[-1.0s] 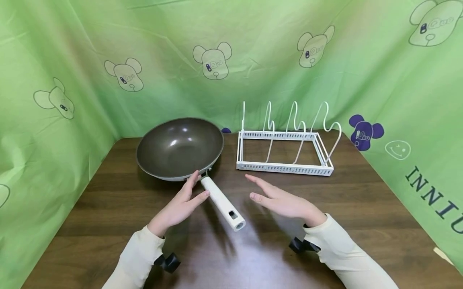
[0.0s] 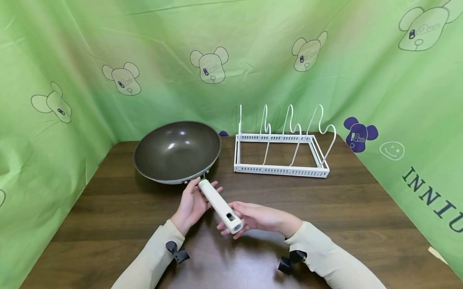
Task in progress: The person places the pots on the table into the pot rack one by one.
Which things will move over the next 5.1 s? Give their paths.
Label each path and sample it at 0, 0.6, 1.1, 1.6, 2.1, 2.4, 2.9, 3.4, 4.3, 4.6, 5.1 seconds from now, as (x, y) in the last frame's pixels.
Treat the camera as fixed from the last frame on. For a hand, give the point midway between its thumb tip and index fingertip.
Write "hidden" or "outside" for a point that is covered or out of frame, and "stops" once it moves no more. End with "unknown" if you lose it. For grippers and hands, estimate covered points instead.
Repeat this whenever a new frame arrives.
white wok with dark interior: (179, 153) (179, 153) (178, 154) (179, 154) (178, 154) (174, 153) (164, 146) (164, 139) (176, 115) (170, 111) (171, 100)
left hand: (218, 179) (224, 174) (218, 176) (218, 182) (219, 183) (218, 184) (215, 184) (220, 184) (232, 175) (230, 174) (234, 169)
right hand: (238, 210) (230, 207) (227, 211) (227, 211) (228, 217) (227, 217) (228, 220) (234, 215) (245, 206) (240, 204) (244, 203)

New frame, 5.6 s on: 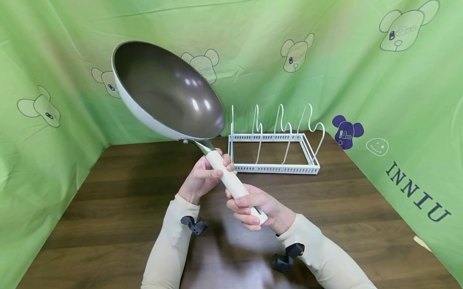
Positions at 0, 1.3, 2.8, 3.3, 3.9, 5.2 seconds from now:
white wok with dark interior: (169, 94) (202, 83) (245, 85) (254, 91) (259, 107) (256, 119)
left hand: (235, 165) (265, 170) (290, 177) (291, 180) (292, 183) (290, 186)
right hand: (245, 201) (273, 206) (297, 212) (297, 214) (300, 216) (295, 215)

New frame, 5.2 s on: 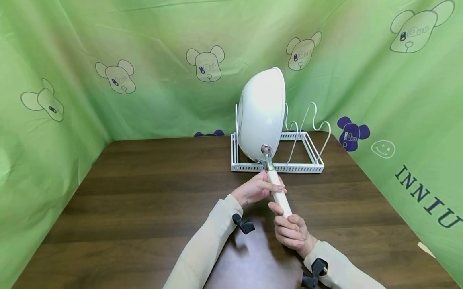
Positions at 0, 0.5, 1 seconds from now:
right hand: (299, 216) (297, 217) (289, 213)

